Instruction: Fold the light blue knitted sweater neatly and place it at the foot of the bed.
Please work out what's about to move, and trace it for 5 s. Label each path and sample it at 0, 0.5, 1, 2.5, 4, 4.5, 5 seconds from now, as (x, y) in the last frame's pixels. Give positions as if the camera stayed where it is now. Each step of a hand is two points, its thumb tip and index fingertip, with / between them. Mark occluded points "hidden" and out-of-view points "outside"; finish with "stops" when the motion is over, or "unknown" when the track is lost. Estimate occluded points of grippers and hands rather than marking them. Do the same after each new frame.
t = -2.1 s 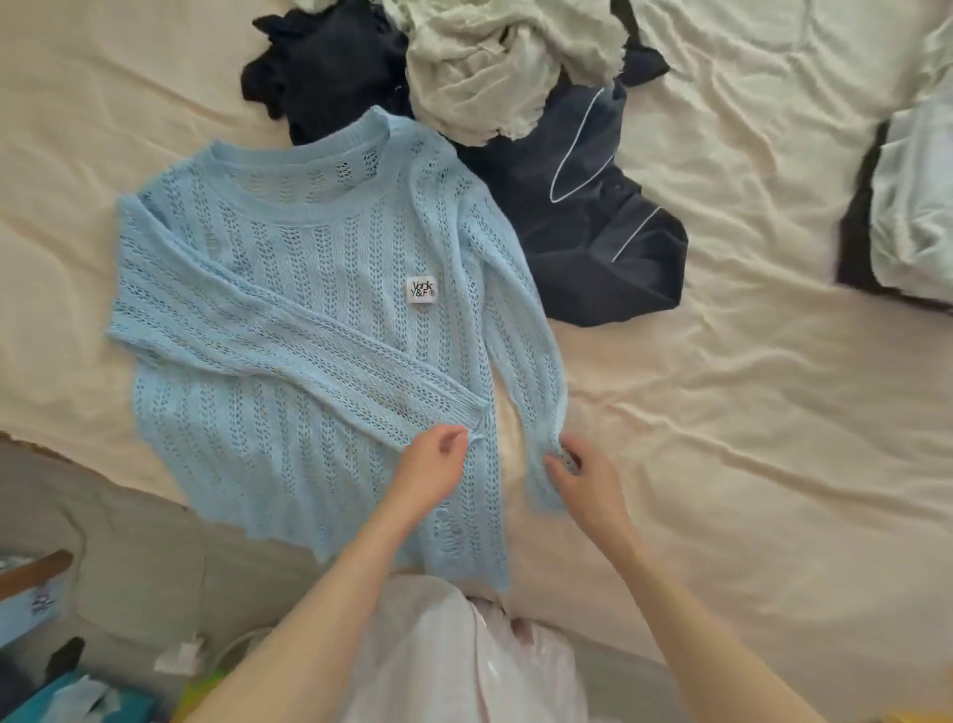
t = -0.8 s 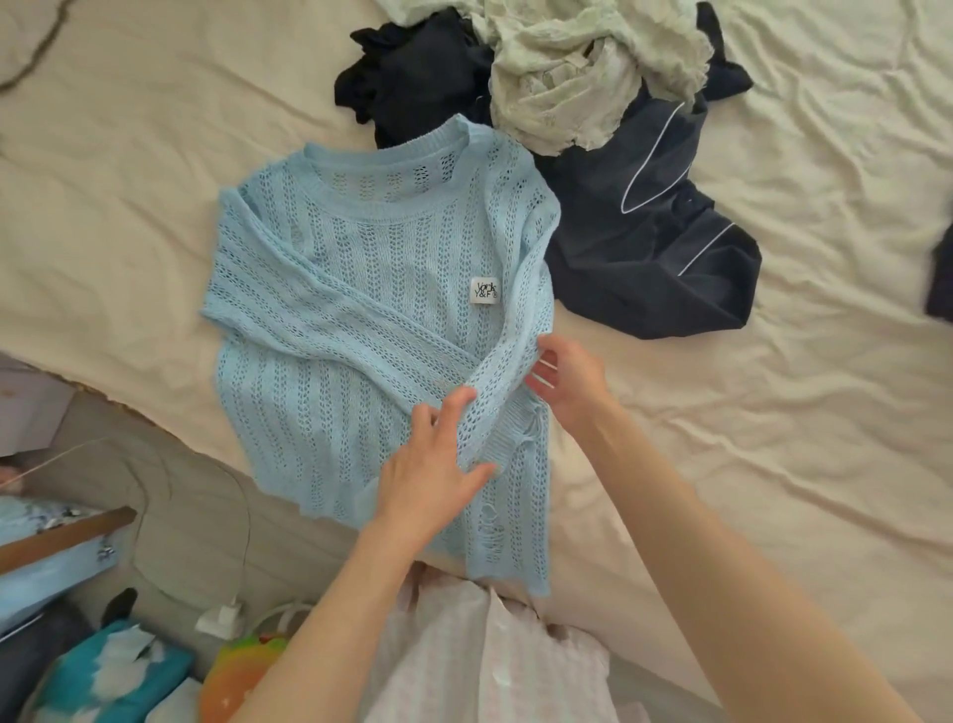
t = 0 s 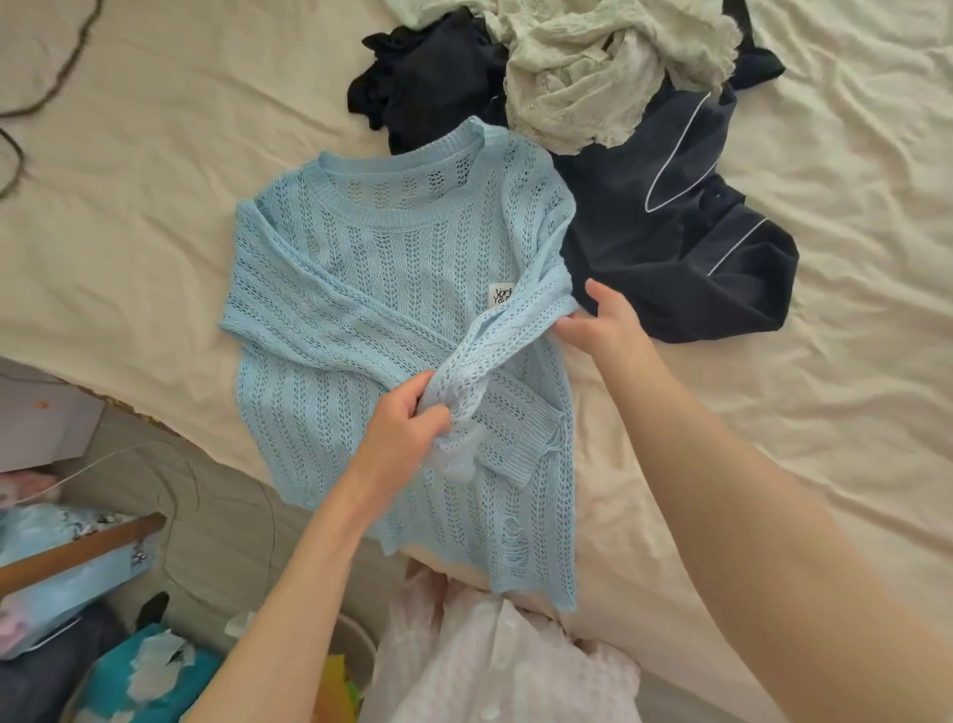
light blue knitted sweater: (408, 350) (419, 345) (417, 345) (450, 342) (400, 351) (406, 361) (390, 402)
left hand: (453, 414)/(463, 404) (383, 366)/(379, 395) (366, 445)/(380, 435) (561, 183)/(554, 177) (260, 456)/(247, 433) (304, 513)/(306, 501) (192, 608)/(207, 590)
right hand: (565, 298)/(575, 290) (638, 278)/(613, 274) (620, 300)/(598, 287) (612, 310)/(597, 310) (425, 493)/(432, 488) (539, 538)/(552, 535) (605, 612)/(609, 611)

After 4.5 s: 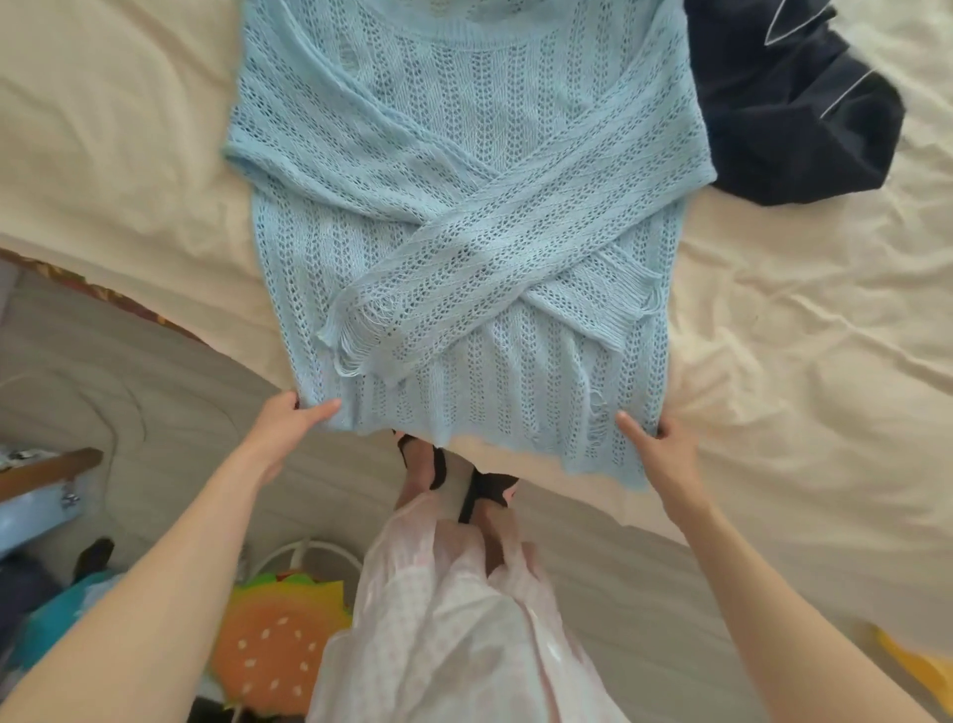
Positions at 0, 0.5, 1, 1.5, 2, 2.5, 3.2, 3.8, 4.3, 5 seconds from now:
light blue knitted sweater: (469, 216) (474, 247) (483, 302) (500, 141) (496, 118) (495, 134) (503, 192) (620, 194) (604, 216) (609, 250)
left hand: (339, 400)/(334, 391) (218, 502)/(228, 487) (139, 530)/(156, 528) outside (258, 126)/(227, 128) (292, 208)/(293, 222) (247, 203)/(245, 199) (626, 343)/(633, 286) (517, 339)/(559, 305) (497, 370)/(556, 318)
right hand: (618, 415)/(624, 415) (698, 479)/(696, 481) (818, 530)/(808, 511) (937, 88)/(917, 87) (731, 107)/(704, 116) (659, 219)/(647, 226) (692, 307)/(685, 319) (757, 273)/(729, 273) (715, 328)/(719, 332) (711, 351)/(711, 351)

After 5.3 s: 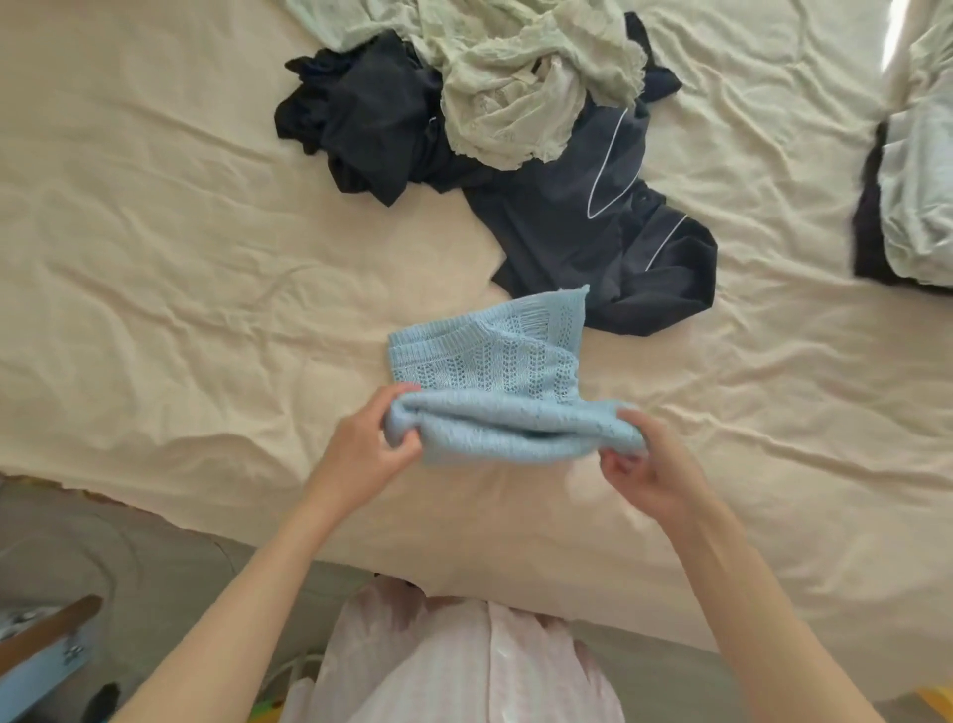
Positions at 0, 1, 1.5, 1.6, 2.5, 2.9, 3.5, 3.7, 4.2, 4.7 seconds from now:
light blue knitted sweater: (494, 388) (491, 364) (474, 396) (464, 415) outside outside outside outside outside outside
left hand: (417, 432)/(422, 388) (418, 346)/(402, 357) (386, 381)/(382, 376) (366, 401)/(362, 395) outside outside outside outside outside outside
right hand: (611, 414)/(612, 418) (577, 341)/(563, 347) (558, 377)/(547, 377) (557, 397)/(548, 401) outside outside outside outside outside outside

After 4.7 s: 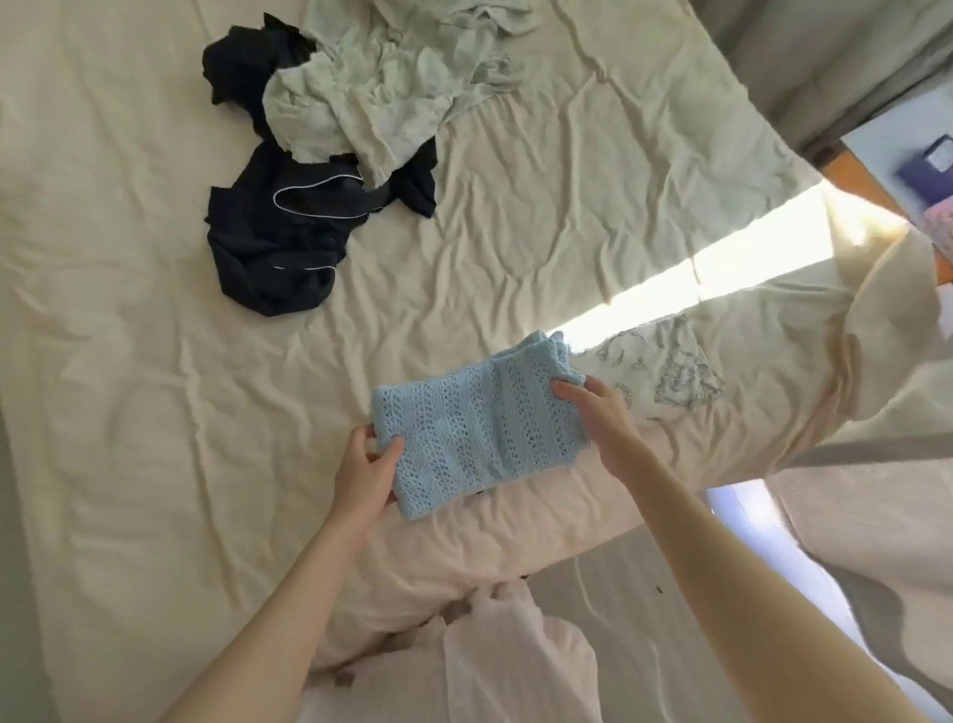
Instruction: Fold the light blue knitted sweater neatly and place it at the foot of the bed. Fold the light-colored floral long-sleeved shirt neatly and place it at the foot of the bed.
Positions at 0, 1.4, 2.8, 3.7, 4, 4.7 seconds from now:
light floral long-sleeved shirt: (390, 82) (390, 82) (390, 82) (381, 75) (356, 55) outside
left hand: (399, 437)/(388, 430) outside outside (146, 180)/(181, 164) (149, 164)/(178, 163) outside
right hand: (552, 384)/(551, 379) outside outside (271, 124)/(297, 107) (247, 108)/(249, 101) outside

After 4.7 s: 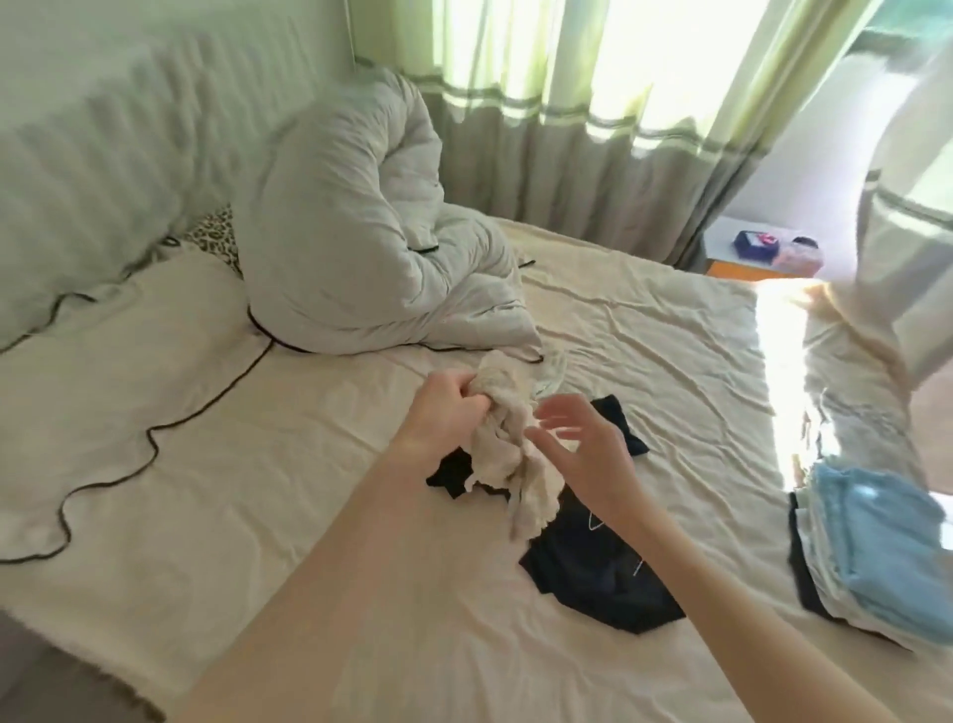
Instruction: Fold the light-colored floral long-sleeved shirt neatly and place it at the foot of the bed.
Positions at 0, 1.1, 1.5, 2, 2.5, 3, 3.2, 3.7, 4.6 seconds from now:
light floral long-sleeved shirt: (509, 440) (484, 467) (501, 420) (452, 480) (436, 531) (386, 567) (363, 580) (437, 562) (331, 722)
left hand: (487, 399)/(499, 407) (356, 141)/(371, 116) outside (238, 140)/(229, 169) (185, 215)/(220, 223) (80, 60)/(165, 128) outside/(63, 95) (128, 235)/(203, 235) (63, 449)/outside
right hand: (520, 432)/(525, 410) (617, 65)/(602, 33) (745, 99)/(690, 105) (691, 176)/(689, 216) (618, 275)/(657, 294) (598, 435)/(596, 467) (595, 351)/(593, 351) (672, 215)/(657, 233) (647, 473)/(640, 487)

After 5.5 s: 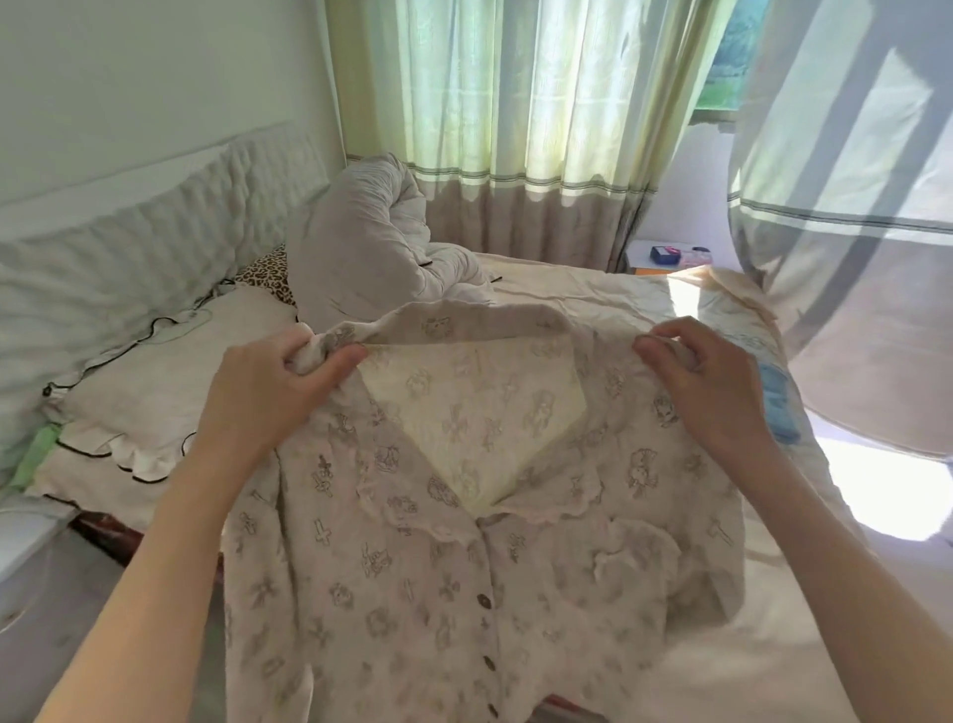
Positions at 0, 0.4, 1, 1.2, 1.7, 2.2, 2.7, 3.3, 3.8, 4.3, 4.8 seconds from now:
light floral long-sleeved shirt: (479, 559) (448, 490) (459, 465) (459, 463) (459, 463) (423, 468) (399, 450) (371, 439) (361, 446) (354, 444) (321, 398)
left hand: (364, 352)/(295, 380) (379, 356)/(343, 376) (424, 354)/(404, 364) (426, 376)/(410, 367) (351, 488)/(335, 475) (296, 466)/(297, 471) (272, 404)/(270, 406) (218, 455)/(221, 448) (194, 483)/(191, 473) (188, 473)/(187, 481) (183, 387)/(181, 396)
right hand: (638, 335)/(645, 351) (534, 354)/(542, 361) (518, 364)/(521, 371) (519, 385)/(523, 380) (419, 489)/(418, 476) (388, 518)/(398, 501) (381, 498)/(398, 489) (353, 497)/(366, 479) (312, 487)/(318, 466) (290, 499)/(291, 476) (303, 460)/(313, 449)

